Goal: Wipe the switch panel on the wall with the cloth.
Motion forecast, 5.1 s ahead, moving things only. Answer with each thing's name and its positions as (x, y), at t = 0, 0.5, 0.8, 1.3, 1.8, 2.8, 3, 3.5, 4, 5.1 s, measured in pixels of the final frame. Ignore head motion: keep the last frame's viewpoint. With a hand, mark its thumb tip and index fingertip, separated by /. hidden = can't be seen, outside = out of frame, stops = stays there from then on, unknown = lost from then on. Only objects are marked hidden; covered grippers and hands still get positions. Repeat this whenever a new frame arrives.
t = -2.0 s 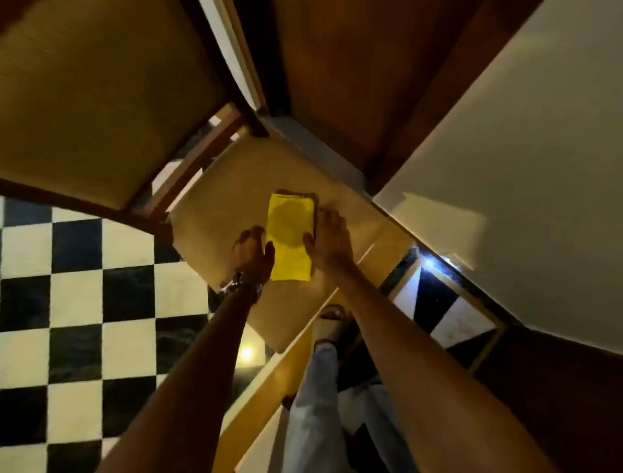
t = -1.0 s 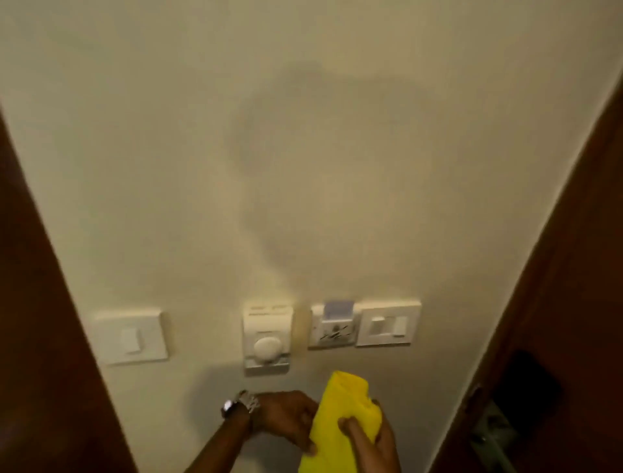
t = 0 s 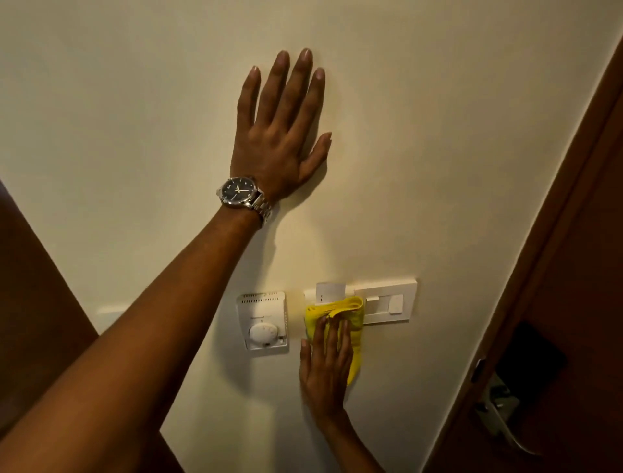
folded yellow cloth: (335, 320) (333, 327) (334, 327) (330, 323) (322, 321) (324, 320) (329, 336) (320, 323) (323, 330) (324, 328)
right hand: (305, 343)/(328, 318) (309, 352)/(329, 326) (305, 352)/(330, 323) (295, 343)/(324, 315) (287, 340)/(313, 313) (297, 344)/(317, 311) (302, 359)/(324, 323) (285, 350)/(309, 315) (296, 359)/(318, 320) (300, 364)/(331, 316)

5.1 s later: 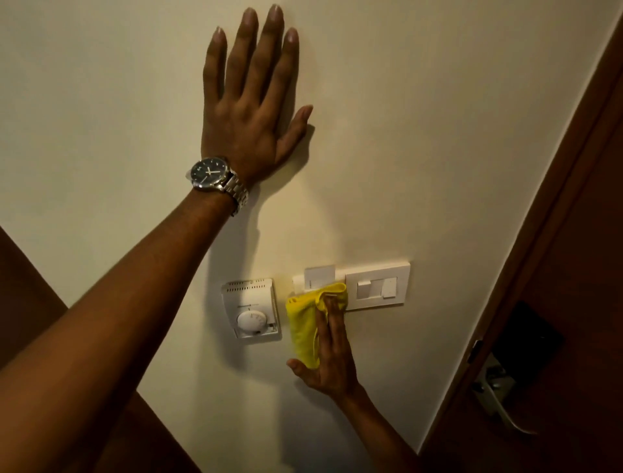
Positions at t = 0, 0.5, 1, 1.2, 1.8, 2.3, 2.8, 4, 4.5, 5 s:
folded yellow cloth: (313, 314) (312, 296) (319, 304) (320, 316) (321, 316) (322, 307) (309, 319) (310, 326) hidden hidden
left hand: (302, 97)/(275, 28) (302, 97)/(270, 51) (301, 96)/(273, 35) (301, 95)/(271, 33) (303, 95)/(273, 33) (304, 96)/(274, 40) (302, 93)/(272, 31) (306, 97)/(276, 48) unknown
right hand: (289, 351)/(321, 302) (283, 327)/(318, 285) (297, 323)/(331, 292) (297, 337)/(328, 309) (300, 335)/(330, 304) (298, 329)/(328, 303) (283, 340)/(313, 307) (280, 340)/(308, 320) unknown

